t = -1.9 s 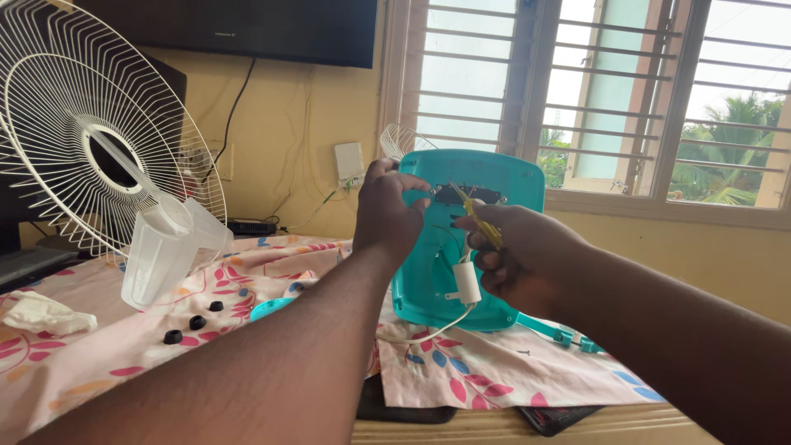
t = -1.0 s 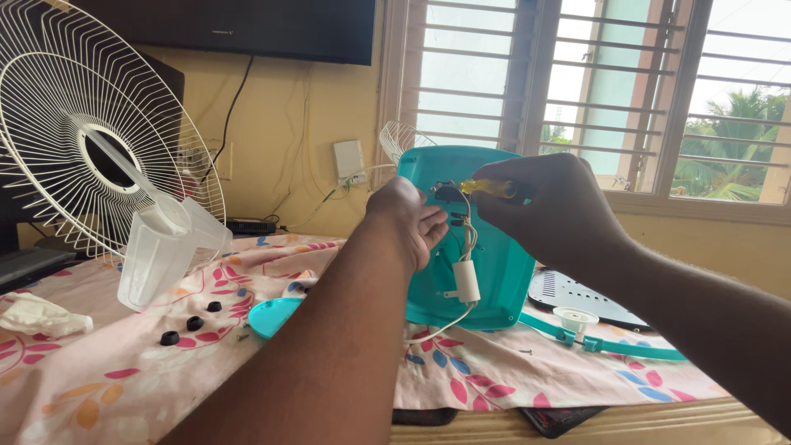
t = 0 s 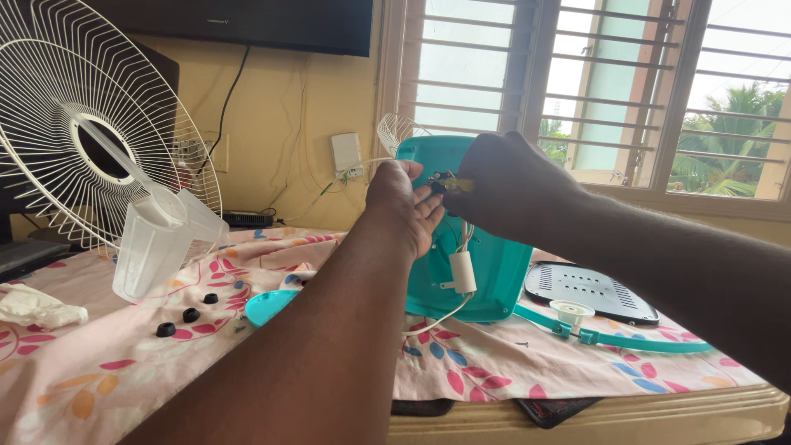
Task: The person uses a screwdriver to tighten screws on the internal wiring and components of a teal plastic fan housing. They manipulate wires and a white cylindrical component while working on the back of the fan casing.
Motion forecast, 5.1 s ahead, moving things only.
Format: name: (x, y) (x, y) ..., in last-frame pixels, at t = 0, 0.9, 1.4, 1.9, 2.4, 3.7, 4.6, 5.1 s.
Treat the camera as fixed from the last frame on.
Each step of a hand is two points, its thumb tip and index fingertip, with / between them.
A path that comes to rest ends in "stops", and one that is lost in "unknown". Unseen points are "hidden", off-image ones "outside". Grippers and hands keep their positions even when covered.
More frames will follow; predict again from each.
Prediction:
yellow-handled screwdriver: (456, 185) (447, 189) (456, 188) (466, 186) (461, 188) hidden (451, 190) (498, 181)
left hand: (411, 168)/(418, 177) (411, 158)/(431, 176) (417, 157)/(436, 176) (411, 151)/(434, 177) (410, 152)/(433, 180) (411, 152)/(431, 179) (415, 157)/(430, 183) (422, 161)/(429, 180)
right hand: (447, 199)/(462, 192) (460, 183)/(455, 193) (456, 180)/(465, 209) (452, 193)/(488, 210) (452, 193)/(482, 214) (451, 187)/(483, 209) (450, 199)/(475, 183) (506, 172)/(495, 182)

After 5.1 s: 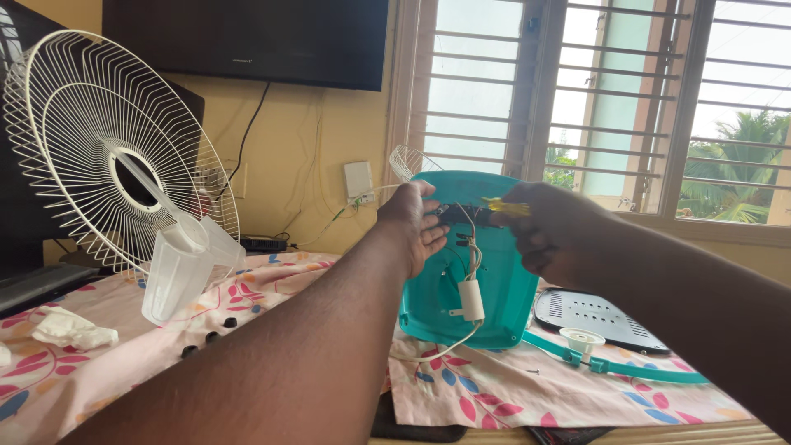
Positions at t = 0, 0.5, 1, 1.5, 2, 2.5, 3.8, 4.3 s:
yellow-handled screwdriver: (502, 206) (625, 331) (609, 342) (604, 338) (591, 336) (614, 306) (523, 246) (520, 250)
white cylindrical capacitor: (471, 299) (471, 299) (455, 270) (470, 276) (473, 280) (462, 272) (471, 278) (467, 281)
left hand: (429, 187)/(436, 204) (456, 265)/(443, 276) (472, 280)/(444, 272) (477, 267)/(477, 275) (478, 277)/(477, 276) (470, 271)/(470, 270) (490, 283)/(459, 277) (473, 283)/(460, 248)
right hand: (509, 198)/(499, 207) (639, 321)/(617, 349) (618, 332)/(614, 366) (610, 329)/(603, 357) (594, 328)/(586, 357) (622, 311)/(601, 335) (480, 272)/(488, 270) (486, 263)/(484, 264)

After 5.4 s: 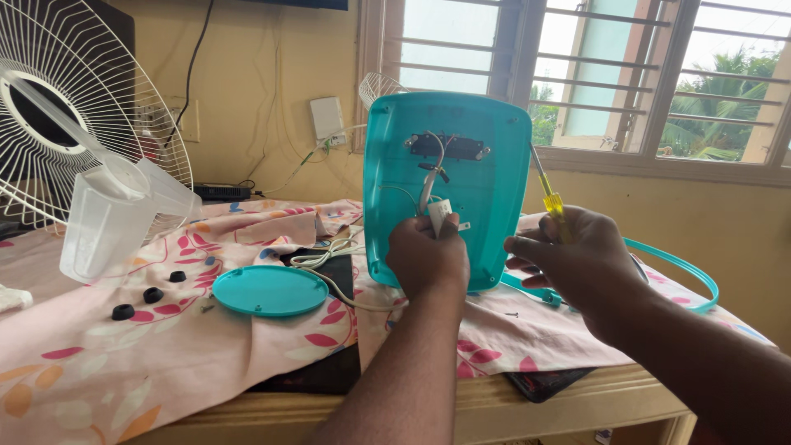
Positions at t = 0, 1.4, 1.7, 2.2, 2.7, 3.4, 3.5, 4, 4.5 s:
yellow-handled screwdriver: (555, 208) (546, 268) (565, 253) (524, 178) (516, 177) (509, 178) (507, 177) (510, 179) (497, 171)
small metal screw: (512, 314) (511, 315) (513, 292) (467, 214) (463, 214) (464, 211) (464, 212) stops
left hand: (452, 217)/(441, 227) (448, 206)/(440, 212) stops
right hand: (511, 241)/(523, 240) (517, 315)/(527, 314) (516, 288)/(528, 292) (480, 216)/(486, 211) (476, 211)/(502, 207) (468, 211)/(492, 214) (468, 207)/(496, 202) (466, 206)/(482, 213) (464, 213)/(489, 213)

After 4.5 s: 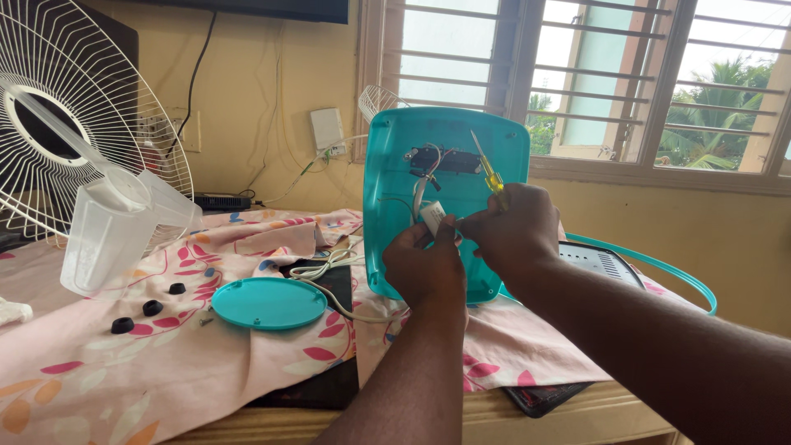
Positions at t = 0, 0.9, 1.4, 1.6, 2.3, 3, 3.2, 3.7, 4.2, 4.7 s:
yellow-handled screwdriver: (494, 183) (513, 190) (524, 240) (505, 247) (491, 248) (495, 248) (493, 246) (490, 251) (495, 254) (488, 245)
right hand: (463, 224)/(487, 225) (465, 220)/(494, 219) (517, 249)/(515, 246) (504, 259)/(516, 277) (489, 256)/(502, 285) (497, 239)/(486, 250) (489, 244)/(490, 261) (490, 257)/(485, 250) (486, 233)/(482, 255) (486, 240)/(461, 233)

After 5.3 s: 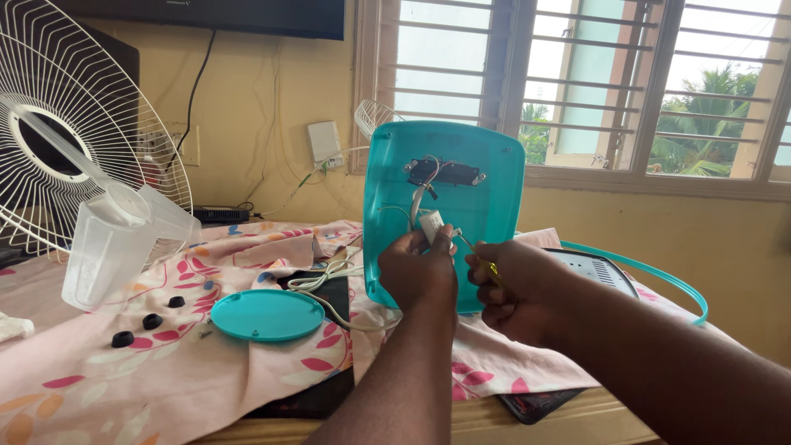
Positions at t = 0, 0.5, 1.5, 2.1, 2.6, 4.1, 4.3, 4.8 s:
yellow-handled screwdriver: (483, 260) (482, 251) (477, 247) (519, 263) (518, 251) (493, 254) (492, 253) (490, 261)
left hand: (448, 227)/(438, 232) (448, 226)/(438, 232) (449, 226)/(442, 231) (446, 241)/(444, 237) stops
right hand: (478, 251)/(473, 262) (488, 231)/(465, 249) (485, 250)/(468, 242) (516, 268)/(519, 276) (528, 244)/(529, 273) (488, 271)/(482, 242) (487, 270)/(482, 244) (486, 280)/(469, 243)

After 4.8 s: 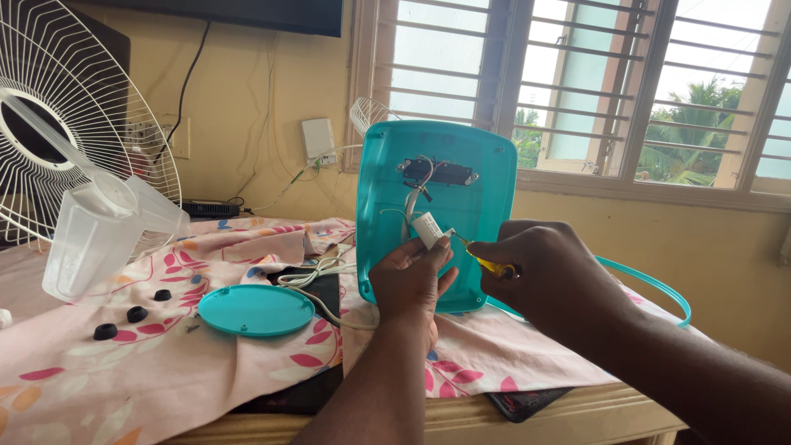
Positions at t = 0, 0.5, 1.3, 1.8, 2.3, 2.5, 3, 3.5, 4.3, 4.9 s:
yellow-handled screwdriver: (484, 262) (481, 254) (473, 251) (476, 253) (479, 249) (478, 256) (483, 259) (479, 262) (474, 246) (485, 258)
right hand: (480, 281)/(464, 244) (468, 265)/(469, 248) (472, 249)/(476, 284) (482, 254)/(476, 253) (480, 257)/(503, 296) (478, 243)/(476, 273) (478, 240)/(468, 265) (482, 246)/(469, 258) (476, 246)/(477, 267) (482, 235)/(472, 256)

